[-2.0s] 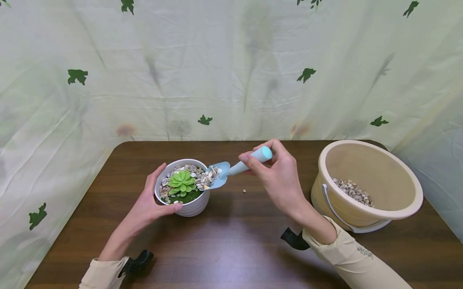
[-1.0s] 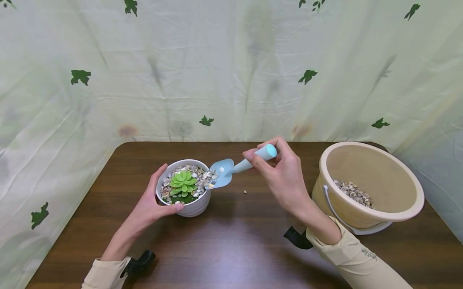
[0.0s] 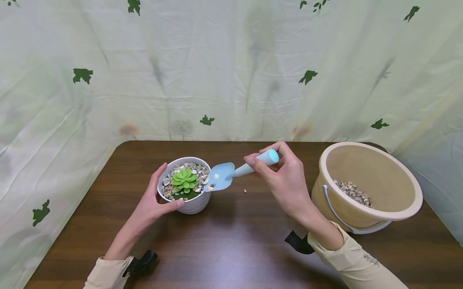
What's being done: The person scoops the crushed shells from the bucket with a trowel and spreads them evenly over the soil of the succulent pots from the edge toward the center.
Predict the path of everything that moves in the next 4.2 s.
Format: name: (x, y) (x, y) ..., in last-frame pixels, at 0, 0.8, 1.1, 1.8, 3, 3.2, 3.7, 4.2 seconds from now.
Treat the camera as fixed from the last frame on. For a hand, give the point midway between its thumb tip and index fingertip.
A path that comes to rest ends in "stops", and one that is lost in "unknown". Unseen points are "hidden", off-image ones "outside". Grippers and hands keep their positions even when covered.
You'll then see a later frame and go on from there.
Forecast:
light blue trowel: (237, 172) (232, 173) (228, 173) (226, 172) (292, 155) (312, 152) (387, 142) (390, 160)
left hand: (169, 182) (168, 182) (168, 181) (168, 181) (202, 232) (225, 231) (277, 199) (317, 176)
right hand: (248, 159) (238, 158) (234, 158) (239, 150) (325, 140) (351, 136) (436, 125) (409, 137)

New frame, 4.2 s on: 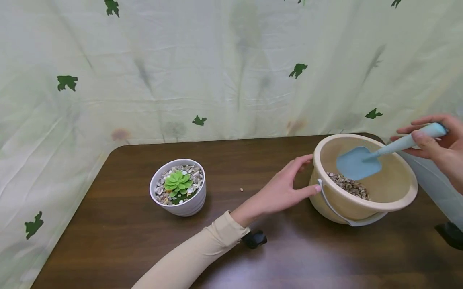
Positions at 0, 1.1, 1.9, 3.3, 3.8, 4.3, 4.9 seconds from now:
light blue trowel: (383, 151) (348, 170) (362, 173) (369, 157) (340, 158) (306, 162) (261, 171)
left hand: (311, 171) (324, 162) (324, 163) (307, 179) (278, 211) (231, 226) (162, 225)
right hand: (401, 127) (349, 154) (378, 150) (401, 138) (377, 145) (341, 144) (295, 157)

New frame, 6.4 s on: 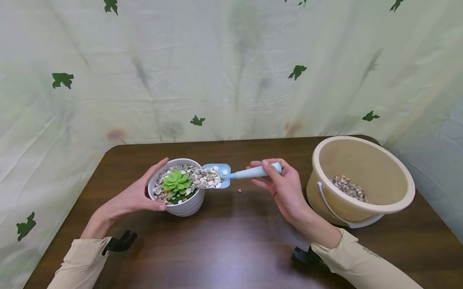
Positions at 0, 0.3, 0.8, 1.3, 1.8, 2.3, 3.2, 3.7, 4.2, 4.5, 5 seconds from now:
light blue trowel: (234, 175) (233, 174) (234, 173) (231, 169) (229, 167) (228, 166) stops
right hand: (256, 163) (256, 163) (255, 161) (250, 157) (246, 154) (243, 152) (240, 153) (237, 152) stops

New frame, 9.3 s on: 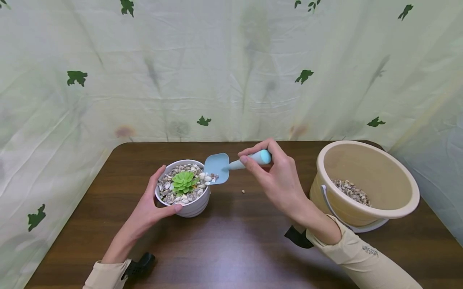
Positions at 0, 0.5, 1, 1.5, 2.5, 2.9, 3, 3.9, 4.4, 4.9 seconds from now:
light blue trowel: (232, 166) (231, 168) (233, 167) (233, 167) (231, 167) (230, 165) (230, 165) (245, 157) (293, 148) (364, 126)
right hand: (239, 157) (237, 162) (238, 162) (237, 163) (234, 169) (233, 169) (233, 169) (261, 150) (328, 131) (414, 102)

